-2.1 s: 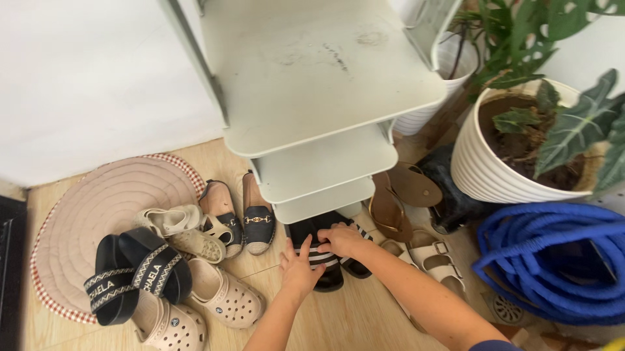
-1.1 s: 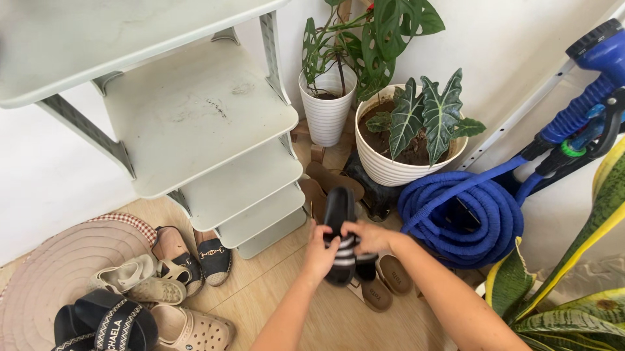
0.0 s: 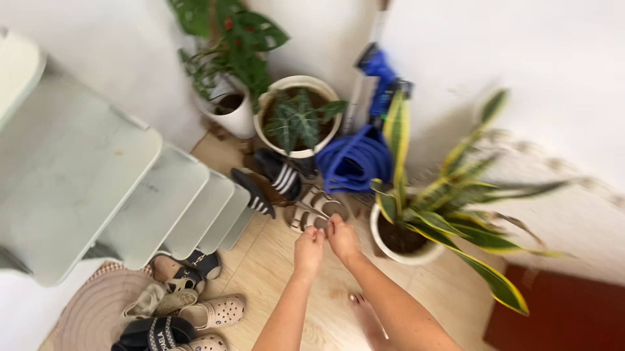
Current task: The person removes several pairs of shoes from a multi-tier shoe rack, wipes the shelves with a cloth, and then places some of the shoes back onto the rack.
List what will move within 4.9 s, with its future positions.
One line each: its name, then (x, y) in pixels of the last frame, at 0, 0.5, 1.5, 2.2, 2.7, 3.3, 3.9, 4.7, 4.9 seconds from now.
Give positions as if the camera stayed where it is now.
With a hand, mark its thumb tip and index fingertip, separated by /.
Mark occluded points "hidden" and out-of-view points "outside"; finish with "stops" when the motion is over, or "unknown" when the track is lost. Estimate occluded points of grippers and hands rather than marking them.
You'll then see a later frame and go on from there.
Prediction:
gray and yellow cleaning cloth: hidden hidden hidden outside hidden (115, 240) (334, 285) outside outside
left hand: (320, 231)/(320, 235) (554, 185)/(545, 185) unknown
right hand: (330, 224)/(331, 224) outside outside outside outside (100, 214)/(128, 166) (319, 271)/(318, 241) outside outside

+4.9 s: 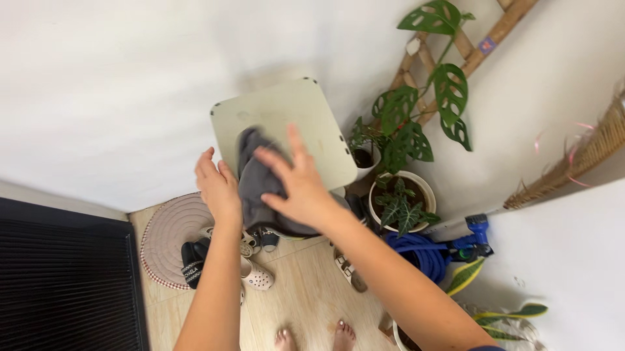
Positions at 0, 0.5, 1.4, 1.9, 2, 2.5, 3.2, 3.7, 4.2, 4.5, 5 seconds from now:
gray and yellow cleaning cloth: (273, 187) (300, 154) (308, 146) (293, 163) (323, 156) (329, 177) (286, 229) (317, 212) (302, 220) (295, 223) (266, 187)
left hand: (220, 161)/(209, 147) (243, 165)/(231, 147) (239, 170)/(229, 147) (240, 169)/(231, 147) (239, 170)/(230, 146) (234, 171)/(228, 147) (232, 170)/(219, 152) (257, 204)/(243, 191) (261, 199)/(252, 184) (264, 200)/(253, 186) (267, 200)/(254, 184)
right hand: (269, 195)/(260, 152) (274, 132)/(276, 106) (281, 126)/(283, 100) (265, 154)/(258, 127) (299, 137)/(302, 112) (307, 181)/(301, 154) (276, 258)/(259, 256) (290, 203)/(300, 185) (272, 201)/(272, 184) (266, 189)/(268, 173) (251, 163)/(253, 145)

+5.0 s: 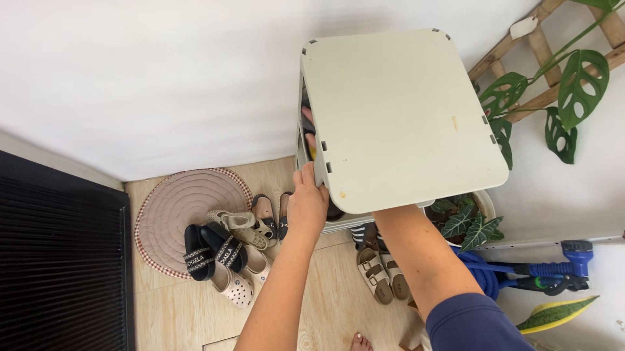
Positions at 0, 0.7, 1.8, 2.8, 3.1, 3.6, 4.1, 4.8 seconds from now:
gray and yellow cleaning cloth: (322, 171) (370, 218) (367, 210) (365, 193) (412, 208) (347, 219) (378, 185) (335, 179)
left hand: (324, 187)/(311, 164) (324, 185)/(307, 166) (308, 179)/(300, 169) (316, 170)/(310, 161) (314, 161)/(306, 151) (322, 199)/(299, 173) (311, 191)/(308, 173) (303, 189)/(299, 172)
right hand: (308, 137)/(313, 114) (337, 193)/(337, 176) (334, 205)/(333, 174) (347, 199)/(345, 178) (413, 214)/(424, 204) (346, 210)/(356, 197) (364, 167)/(365, 153) (318, 167)/(321, 150)

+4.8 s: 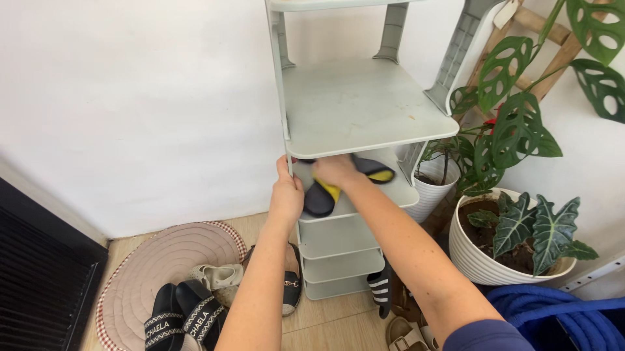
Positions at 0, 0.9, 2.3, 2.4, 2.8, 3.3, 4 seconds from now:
gray and yellow cleaning cloth: (337, 180) (332, 198) (326, 208) (331, 202) (382, 202) (337, 203) (328, 193)
right hand: (314, 165)/(316, 145) (316, 187)/(304, 159) (302, 199)/(295, 176) (312, 190)/(306, 169) (369, 195)/(371, 175) (329, 202)/(317, 184) (299, 179)/(296, 159)

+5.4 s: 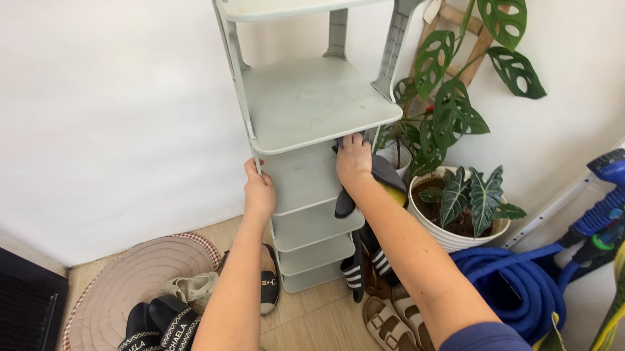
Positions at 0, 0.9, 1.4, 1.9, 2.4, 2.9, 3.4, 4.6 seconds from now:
gray and yellow cleaning cloth: (369, 177) (301, 184) (336, 266) (295, 229) (317, 219) (291, 213) (266, 206) (308, 235)
left hand: (261, 175)/(256, 161) (259, 172)/(255, 159) (263, 179)/(247, 166) (270, 228)/(254, 212) (273, 231)/(262, 215) (275, 231)/(265, 215) (275, 230)/(265, 215) (271, 230)/(261, 218)
right hand: (342, 157)/(344, 151) (274, 198)/(268, 188) (334, 271)/(328, 274) (291, 237)/(289, 216) (307, 200)/(311, 193) (293, 183)/(297, 175) (273, 215)/(270, 206) (310, 243)/(303, 234)

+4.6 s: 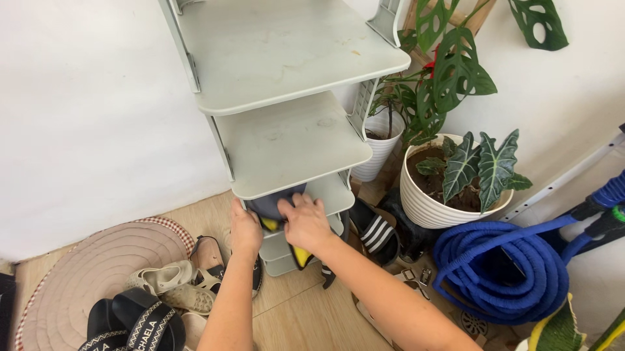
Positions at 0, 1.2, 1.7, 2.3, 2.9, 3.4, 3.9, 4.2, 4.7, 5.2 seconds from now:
gray and yellow cleaning cloth: (291, 216) (312, 221) (287, 217) (295, 252) (300, 242) (319, 226) (291, 266) (299, 279) (291, 252) (331, 225)
right hand: (294, 226)/(286, 216) (315, 207)/(314, 183) (281, 223)/(261, 217) (296, 256)/(282, 238) (269, 222)/(270, 212) (293, 201)/(295, 185) (282, 264)/(272, 254) (303, 266)/(291, 261) (283, 248)/(279, 226) (292, 214)/(296, 200)

